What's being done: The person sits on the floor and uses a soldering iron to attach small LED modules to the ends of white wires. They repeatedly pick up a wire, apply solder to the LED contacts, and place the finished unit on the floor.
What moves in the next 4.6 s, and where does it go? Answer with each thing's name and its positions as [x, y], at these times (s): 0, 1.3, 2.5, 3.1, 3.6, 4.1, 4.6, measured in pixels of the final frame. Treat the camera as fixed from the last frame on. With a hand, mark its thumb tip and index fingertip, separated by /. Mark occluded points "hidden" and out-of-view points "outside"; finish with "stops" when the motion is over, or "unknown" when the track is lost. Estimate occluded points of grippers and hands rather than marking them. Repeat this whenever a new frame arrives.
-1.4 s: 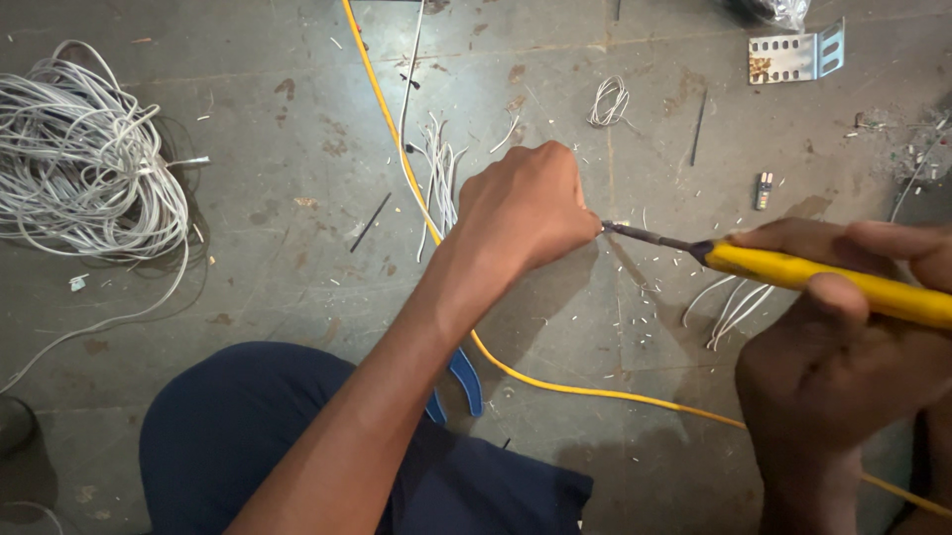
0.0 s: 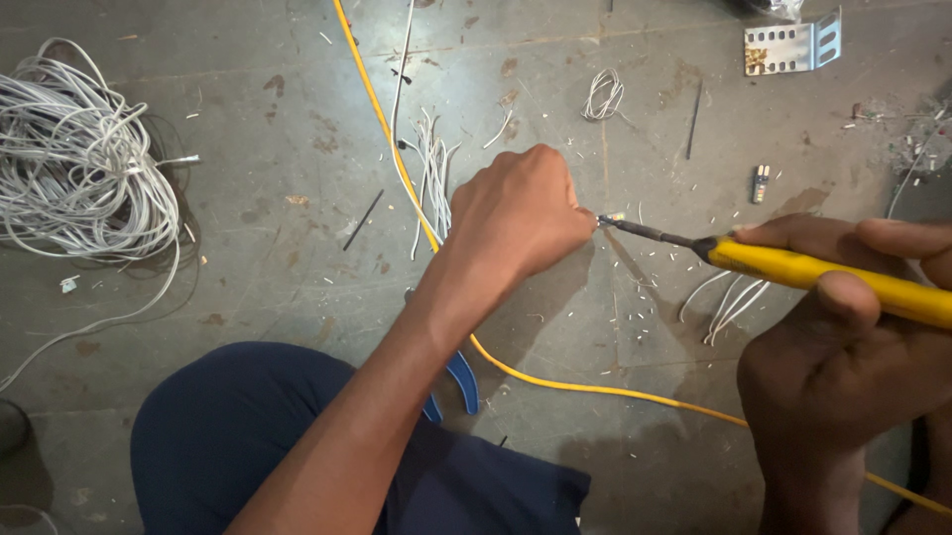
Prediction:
yellow soldering iron: [766, 263] [756, 268] [749, 270] [771, 271] [849, 232] [734, 193] [736, 188]
left hand: [570, 220]/[549, 227] [569, 223]/[550, 220] [570, 223]/[549, 220] [575, 219]/[553, 220] [577, 223]/[553, 225] [587, 222]/[561, 219] [586, 216]/[571, 215]
right hand: [844, 286]/[798, 253] [820, 297]/[821, 254] [814, 312]/[819, 274] [867, 311]/[817, 279] [763, 272]/[771, 256] [614, 248]/[630, 225] [617, 243]/[627, 222]

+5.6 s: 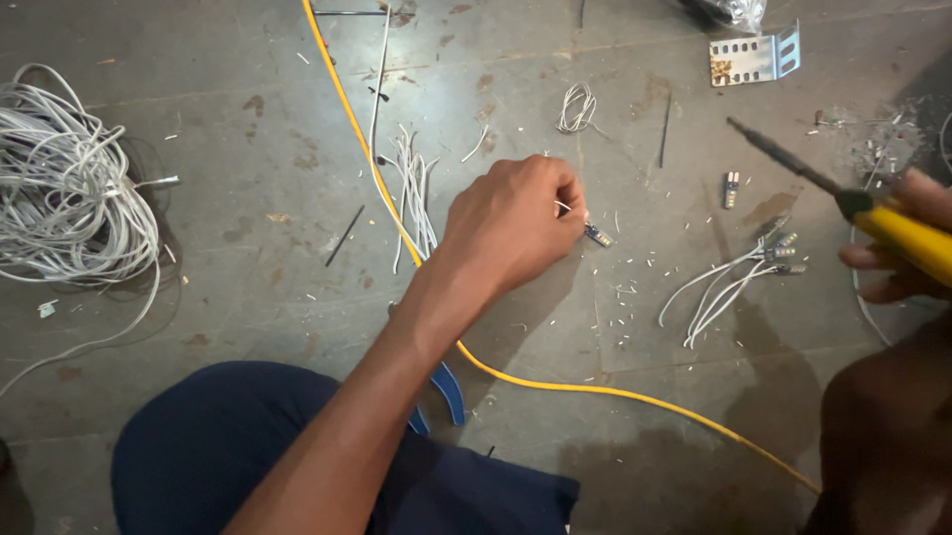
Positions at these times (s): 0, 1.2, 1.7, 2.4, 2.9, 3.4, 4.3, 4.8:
yellow soldering iron: [907, 238] [754, 277] [787, 287] [709, 198] [706, 195] [705, 190] [771, 186] [905, 273]
short white wire: [564, 207] [569, 210] [569, 209] [566, 211] [551, 192] [560, 213] stops
right hand: outside/[890, 228] [829, 281]/[773, 291] [843, 313]/[796, 304] [598, 249]/[615, 226] [600, 249]/[612, 225] [601, 247]/[611, 225] [712, 262]/[712, 249] [864, 325]/[883, 244]

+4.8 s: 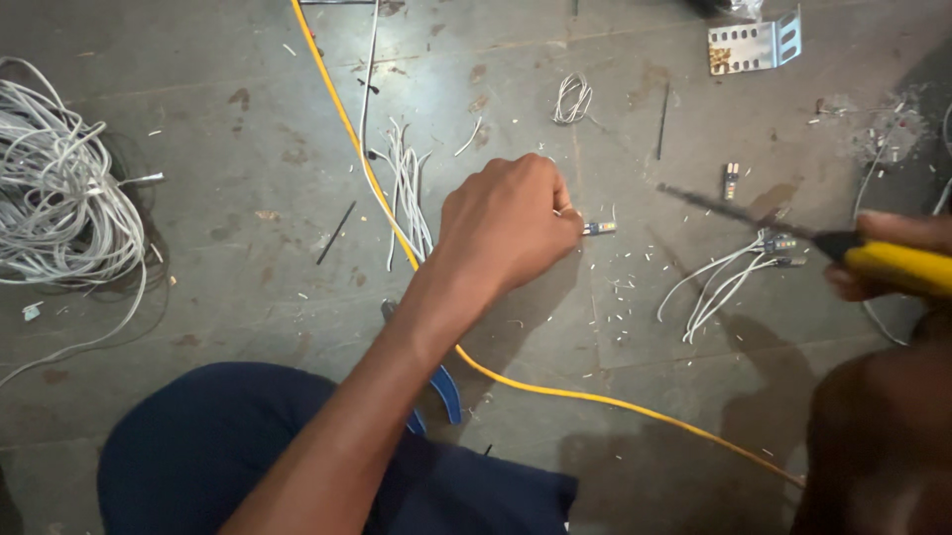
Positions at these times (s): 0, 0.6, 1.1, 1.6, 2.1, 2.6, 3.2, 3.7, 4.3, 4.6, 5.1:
yellow soldering iron: [904, 266] [781, 270] [780, 268] [776, 271] [774, 267] [767, 270] [750, 270] [753, 273] [855, 213] [769, 146] [729, 149]
short white wire: [561, 213] [567, 216] [565, 217] [563, 222] [560, 227] [561, 225] [560, 226] [559, 225] [534, 201] stops
left hand: [566, 223]/[555, 219] [567, 224]/[556, 220] [570, 222]/[558, 221] [573, 225]/[559, 231] [573, 226]/[559, 231] [571, 225]/[556, 231] [571, 225]/[556, 231] [573, 222]/[557, 232] [555, 198]/[540, 209] stops
right hand: [863, 319]/[883, 237] [870, 293]/[766, 271] [868, 295]/[774, 271] [862, 288]/[765, 264] [858, 282]/[749, 258] [853, 286]/[741, 262] [824, 278]/[778, 269] [837, 286]/[752, 289] [724, 268]/[749, 242] [679, 254]/[645, 200] [624, 243]/[613, 215]

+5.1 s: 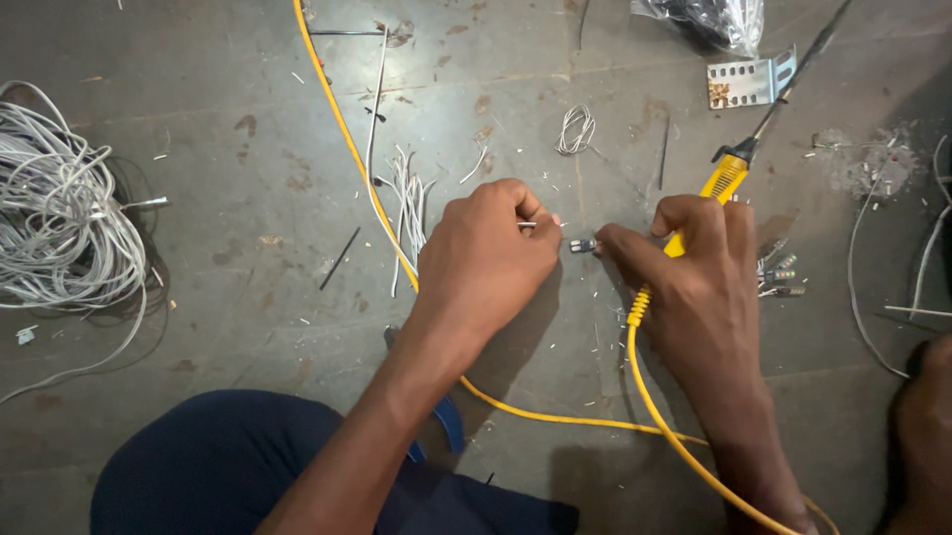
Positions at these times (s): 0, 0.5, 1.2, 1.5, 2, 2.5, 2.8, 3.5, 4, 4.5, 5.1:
small LED module: [585, 245] [599, 237] [601, 253] [599, 252] [604, 243] stops
short white wire: [528, 223] [537, 230] [537, 228] [540, 233] [543, 237] [544, 237] [544, 238] [553, 252] [584, 242] [542, 332] [563, 319]
left hand: [555, 224]/[537, 230] [563, 228]/[547, 236] [562, 228]/[545, 234] [566, 234]/[547, 240] [569, 237]/[549, 244] [571, 237]/[552, 245] [570, 237]/[552, 245] [581, 242]/[582, 254] [573, 238]/[577, 247] [580, 233]/[569, 237] [581, 242]/[569, 248]
right hand: [621, 269]/[611, 242] [619, 254]/[620, 221] [627, 278]/[621, 252] [622, 274]/[618, 245] [622, 259]/[624, 232] stops

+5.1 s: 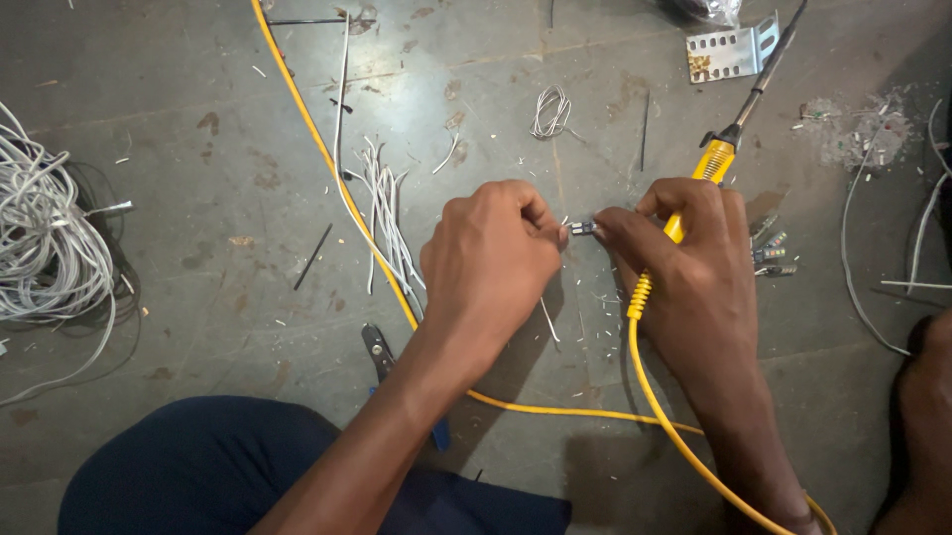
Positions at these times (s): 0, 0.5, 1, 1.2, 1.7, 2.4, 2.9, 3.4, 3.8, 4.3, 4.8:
yellow soldering iron: [714, 163] [717, 160] outside outside [778, 183] [803, 191] [857, 274] [766, 271] [754, 265] [738, 270] [756, 266]
left hand: [561, 231]/[549, 238] [561, 234]/[546, 240] [554, 231]/[540, 239] [553, 231]/[540, 239] [553, 234]/[539, 238] [555, 234]/[541, 242] [552, 234]/[544, 241] [544, 236]/[540, 247] [542, 235]/[540, 249] stops
right hand: [606, 247]/[606, 219] [616, 245]/[615, 216] outside outside/[935, 159] [862, 172]/[833, 173] [922, 158]/[849, 156] [930, 276]/[846, 257] [848, 262]/[776, 259] [844, 253]/[759, 269] [798, 259]/[774, 265] [840, 252]/[770, 255]

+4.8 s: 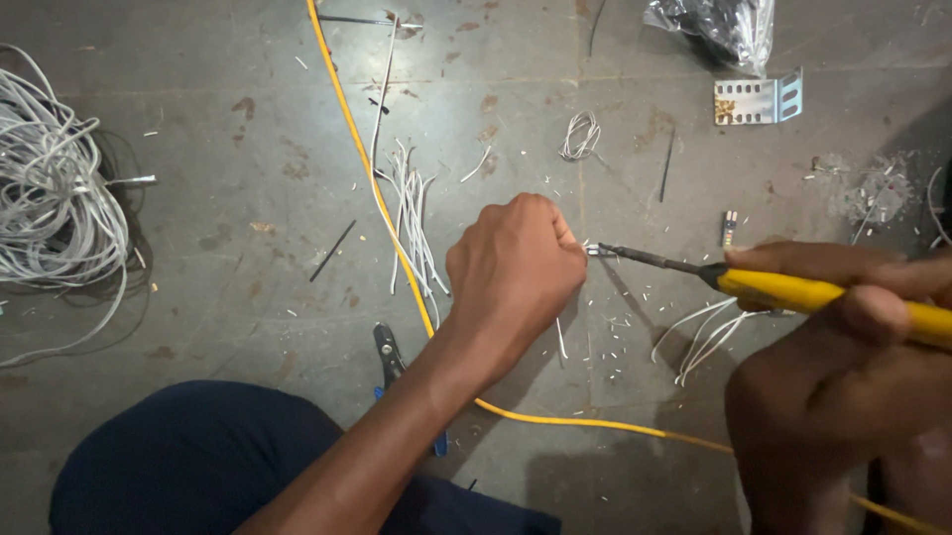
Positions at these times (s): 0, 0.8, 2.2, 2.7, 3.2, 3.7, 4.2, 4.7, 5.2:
yellow soldering iron: [779, 290] [739, 287] [737, 285] [744, 281] [733, 265] [736, 232] [894, 263] [790, 189] [769, 173]
small LED module: [604, 251] [604, 251] [604, 251] [604, 251] [604, 251] [604, 251] [604, 251] [604, 251] [609, 231]
left hand: [558, 246]/[559, 258] [565, 244]/[560, 255] [568, 246]/[562, 257] [570, 247]/[561, 262] [567, 247]/[558, 260] [564, 243]/[560, 248] [581, 241]/[563, 247] [584, 238]/[565, 242] [586, 235]/[567, 240]
right hand: [864, 282]/[790, 281] [776, 271]/[780, 284] [786, 271]/[720, 291] [800, 286]/[752, 285] [776, 230]/[734, 262] [771, 180]/[738, 223] [827, 309]/[796, 279] [661, 274]/[642, 217] [622, 249]/[626, 224]

